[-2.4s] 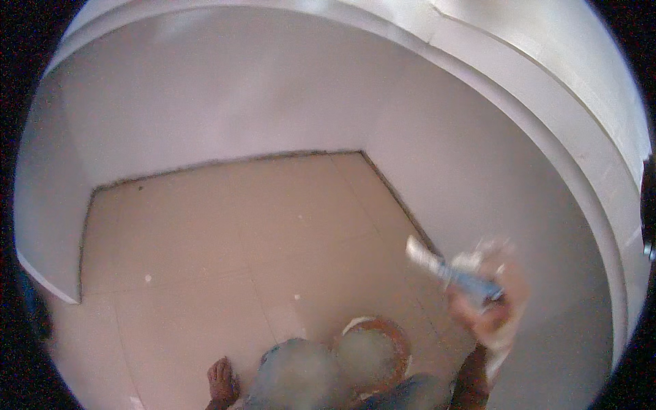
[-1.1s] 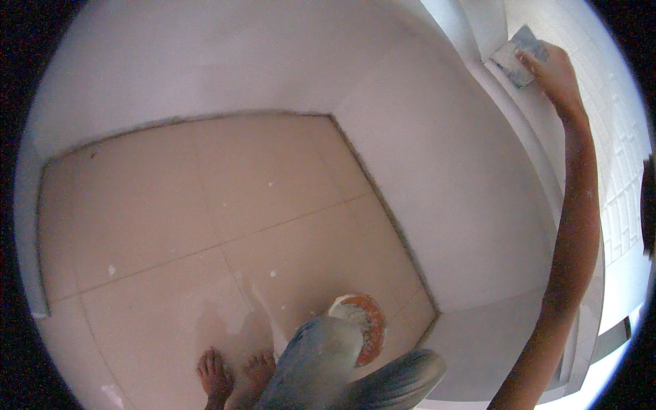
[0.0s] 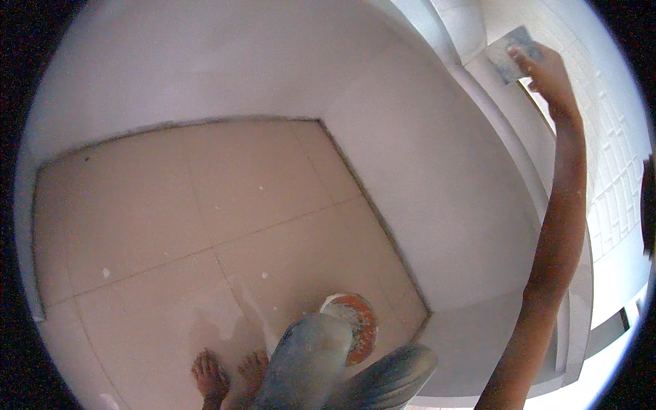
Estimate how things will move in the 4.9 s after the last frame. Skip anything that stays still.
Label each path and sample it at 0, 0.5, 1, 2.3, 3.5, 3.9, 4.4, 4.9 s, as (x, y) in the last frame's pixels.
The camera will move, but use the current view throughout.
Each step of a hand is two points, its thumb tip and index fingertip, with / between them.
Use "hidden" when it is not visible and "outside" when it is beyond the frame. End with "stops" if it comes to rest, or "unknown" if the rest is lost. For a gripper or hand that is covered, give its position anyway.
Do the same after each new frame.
blue-grey flat scraper: (512, 54) (536, 104) (376, 308) hidden hidden hidden hidden hidden
left hand: (224, 374)/(209, 353) (217, 367)/(204, 349) (209, 357)/(201, 343) (210, 285)/(208, 273) (263, 304)/(262, 295) (285, 282)/(296, 261) (266, 249)/(267, 236) (329, 350)/(319, 335)
right hand: (511, 50)/(515, 54) (534, 109)/(541, 107) (381, 314)/(377, 300) unknown

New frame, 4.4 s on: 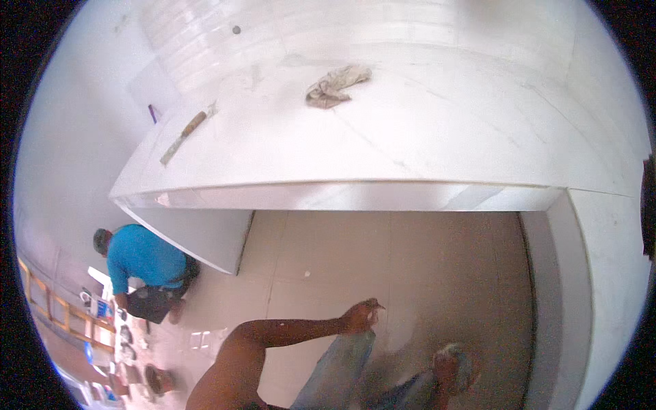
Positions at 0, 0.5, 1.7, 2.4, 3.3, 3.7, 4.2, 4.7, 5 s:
crumpled beige rag: (336, 85) (336, 85) (312, 60) (533, 226) (541, 222) (388, 132) (391, 104) (383, 99) (369, 101)
left hand: (378, 319)/(385, 310) (341, 393)/(345, 383) (309, 66)/(315, 76) (309, 128)/(317, 111) (295, 129)/(311, 117) (311, 118)/(323, 90) (365, 132)/(376, 115) (359, 131)/(370, 113) (353, 134)/(371, 113)

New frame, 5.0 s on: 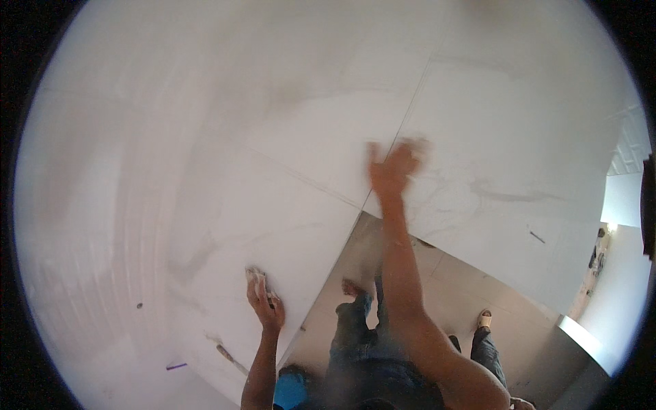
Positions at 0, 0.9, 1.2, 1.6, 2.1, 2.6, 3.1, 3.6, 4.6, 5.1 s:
crumpled beige rag: (257, 280) (267, 254) (471, 122) (360, 151) (523, 136) (476, 67) (346, 43) (543, 147) (252, 64) (283, 74)
left hand: (274, 292)/(262, 277) (261, 297)/(236, 296) (269, 293)/(249, 279) (261, 298)/(246, 286) (252, 276)/(233, 280) (290, 159)/(275, 145) (281, 160)/(268, 145) (299, 168)/(282, 150) (266, 199)/(246, 203) (250, 176)/(232, 184)
right hand: (369, 151)/(398, 143) (278, 267)/(272, 258) (432, 130)/(434, 122) (353, 168)/(360, 147) (506, 130)/(514, 125) (468, 83)/(468, 75) (346, 58)/(345, 52) (550, 142)/(554, 137) (258, 84)/(257, 77) (288, 86)/(279, 77)

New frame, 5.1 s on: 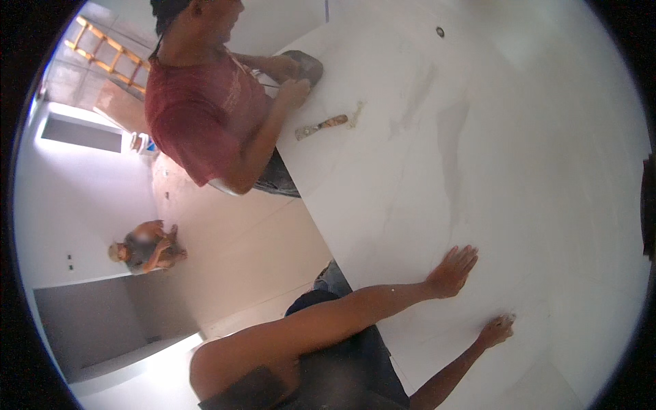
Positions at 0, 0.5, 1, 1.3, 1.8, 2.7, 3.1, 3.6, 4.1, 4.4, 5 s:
crumpled beige rag: (507, 321) (487, 338) stops
wooden-handled putty knife: (322, 126) (308, 129) (402, 237) (437, 324) (532, 290) (529, 274) (524, 278) (509, 294) (484, 315) (461, 332) (415, 355)
left hand: (466, 277)/(475, 255) (322, 137)/(312, 121) (390, 235)/(400, 230) (416, 311)/(429, 306) (457, 249)/(471, 231) (458, 251)/(471, 232) (462, 249)/(474, 231) (468, 245)/(476, 224) (461, 244)/(473, 227) (435, 274)/(453, 263) (427, 270)/(445, 265)
right hand: (498, 316)/(509, 314) (423, 315)/(438, 318) (427, 308)/(445, 305) (415, 318)/(430, 309) (523, 286)/(523, 287) (519, 272)/(527, 275) (516, 278)/(522, 277) (499, 292)/(508, 294) (476, 312)/(483, 313) (453, 328)/(461, 330) (409, 351)/(416, 353)

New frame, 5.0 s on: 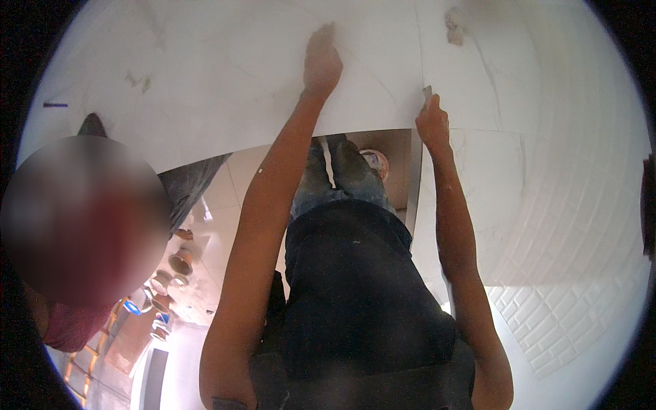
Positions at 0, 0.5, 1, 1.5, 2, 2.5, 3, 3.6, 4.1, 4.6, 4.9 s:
wooden-handled putty knife: (428, 100) (431, 120) (427, 142) (449, 92) outside outside outside (405, 20) (404, 85) (400, 140) (440, 132)
left hand: (332, 45)/(334, 24) (332, 44)/(333, 22) (329, 46)/(331, 26) (335, 44)/(331, 27) (321, 40)/(311, 20) (315, 38)/(302, 18) (312, 41)/(301, 20) (319, 42)/(310, 25) (315, 46)/(306, 30) (398, 123)/(397, 112) (453, 125)/(451, 122)
right hand: (423, 108)/(430, 102) (427, 124)/(432, 123) (423, 144)/(429, 143) (447, 82)/(448, 79) outside outside outside (402, 29)/(407, 24) (404, 94)/(409, 87) (397, 154)/(405, 141) (452, 171)/(464, 172)

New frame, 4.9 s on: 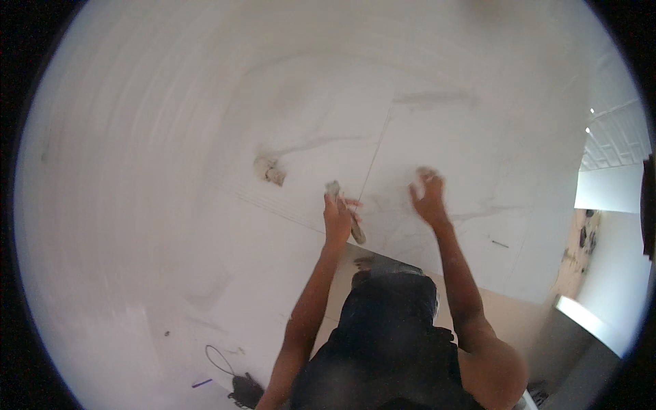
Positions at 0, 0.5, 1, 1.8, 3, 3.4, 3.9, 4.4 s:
wooden-handled putty knife: (345, 211) (379, 87) (381, 83) hidden (377, 139) (361, 164) (345, 194) (347, 207)
left hand: (340, 196)/(341, 192) (382, 84)/(380, 88) (385, 79)/(380, 81) (379, 89)/(375, 88) (377, 141)/(372, 141) (362, 167)/(357, 167) (345, 198)/(340, 193) (348, 211)/(343, 207)
right hand: (410, 188)/(418, 171) (432, 161)/(441, 153) (431, 164)/(438, 157) (430, 162)/(441, 153) (443, 150)/(455, 145) (441, 146)/(452, 141) (437, 144)/(447, 139) (447, 138)/(457, 134)

